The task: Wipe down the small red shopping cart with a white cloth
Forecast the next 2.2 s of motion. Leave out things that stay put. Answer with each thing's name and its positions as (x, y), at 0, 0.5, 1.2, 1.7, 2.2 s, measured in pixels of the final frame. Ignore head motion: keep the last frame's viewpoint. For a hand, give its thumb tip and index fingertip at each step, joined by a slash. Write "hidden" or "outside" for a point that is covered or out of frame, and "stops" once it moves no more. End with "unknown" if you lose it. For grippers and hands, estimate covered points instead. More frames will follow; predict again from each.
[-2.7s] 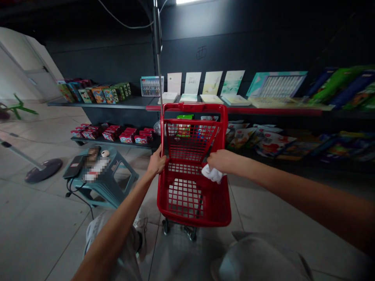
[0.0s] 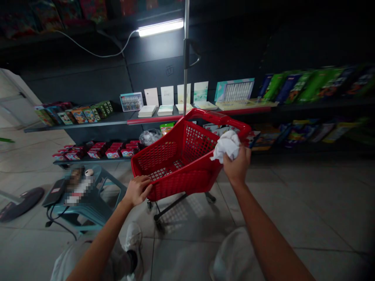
small red shopping cart: (183, 158) (181, 152) (177, 152) stops
white cloth: (226, 146) (172, 174) (218, 153) (213, 157) hidden
left hand: (152, 184)/(153, 187) (161, 172)/(155, 184) stops
right hand: (227, 154)/(235, 142) (177, 180)/(173, 168) (219, 154)/(221, 151) (215, 152)/(218, 150) unknown

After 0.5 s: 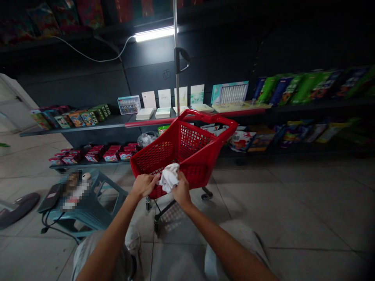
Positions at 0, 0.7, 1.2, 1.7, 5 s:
white cloth: (169, 177) (215, 155) (211, 159) hidden (210, 154)
left hand: (159, 175)/(153, 187) (159, 176)/(153, 185) (159, 177)/(152, 186) (159, 175)/(153, 185) (162, 167)/(157, 170)
right hand: (175, 183)/(171, 171) (216, 156)/(218, 153) (212, 154)/(215, 152) unknown

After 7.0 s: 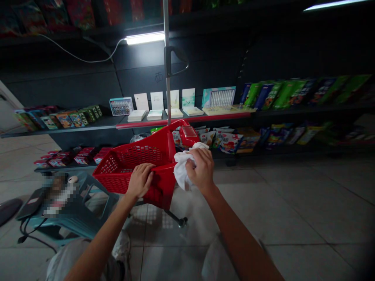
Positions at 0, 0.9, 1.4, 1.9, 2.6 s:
small red shopping cart: (149, 165) (142, 166) (141, 167) (143, 162) (147, 164)
white cloth: (186, 165) (179, 168) (171, 134) (150, 170) (187, 132)
left hand: (150, 173)/(154, 168) (144, 181)/(141, 182) (144, 177)/(136, 185) (144, 176)/(140, 183) (139, 175)/(134, 182)
right hand: (189, 160)/(185, 158) (181, 164)/(174, 165) (168, 129)/(170, 126) (156, 168)/(154, 166) (193, 130)/(189, 128)

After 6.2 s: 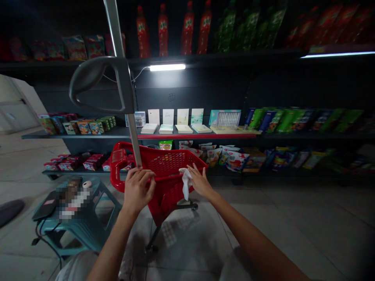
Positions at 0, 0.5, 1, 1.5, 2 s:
small red shopping cart: (163, 176) (167, 179) (169, 176) (174, 171) (175, 168)
white cloth: (186, 181) (210, 173) (193, 175) (158, 181) (162, 200)
left hand: (153, 178)/(156, 178) (148, 177)/(139, 180) (152, 179)/(141, 176) (157, 167)/(149, 169) (157, 165)/(149, 167)
right hand: (192, 177)/(185, 169) (217, 173)/(216, 170) (195, 178)/(191, 169) (158, 196)/(153, 191) (167, 200)/(164, 200)

